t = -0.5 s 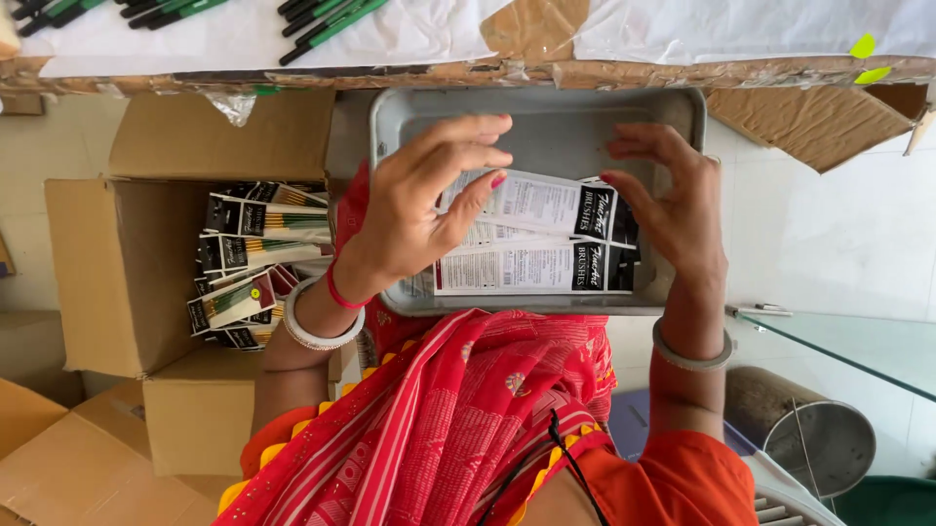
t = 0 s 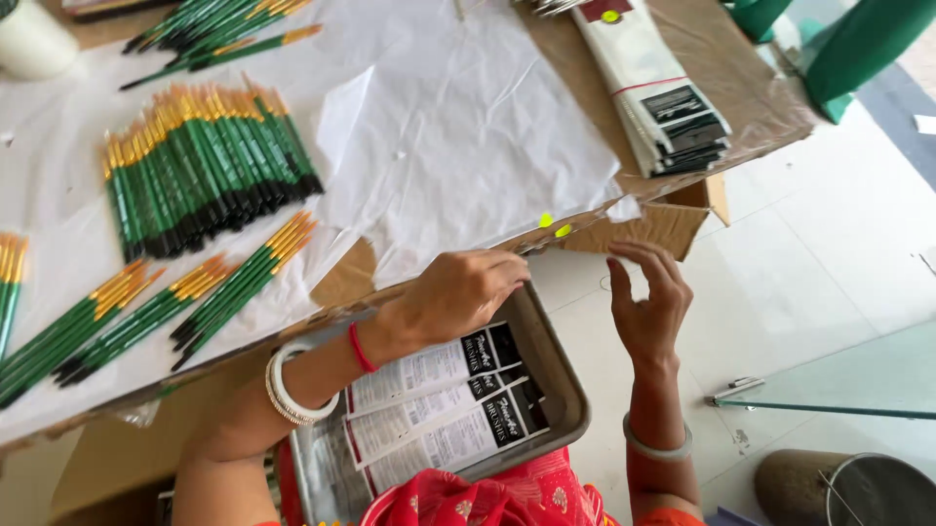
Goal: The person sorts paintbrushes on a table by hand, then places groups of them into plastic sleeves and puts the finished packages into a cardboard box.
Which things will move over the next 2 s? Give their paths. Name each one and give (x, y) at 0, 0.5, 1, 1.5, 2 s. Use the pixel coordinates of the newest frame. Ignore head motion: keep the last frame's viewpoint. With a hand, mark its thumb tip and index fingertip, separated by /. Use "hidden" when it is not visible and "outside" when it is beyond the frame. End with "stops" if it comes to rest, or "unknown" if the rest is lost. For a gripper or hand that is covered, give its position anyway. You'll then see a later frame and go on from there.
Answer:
plastic brush sleeve with black header: (646, 76) (646, 76) (668, 54) (666, 40) (730, 82)
left hand: (515, 283)/(520, 274) (673, 132)/(687, 97) (681, 119)/(682, 106) (685, 46)/(674, 58) (717, 94)/(756, 61)
right hand: (607, 262)/(613, 244) (676, 168)/(676, 145) (681, 165)/(678, 147) (696, 115)/(691, 88) (637, 130)/(649, 119)

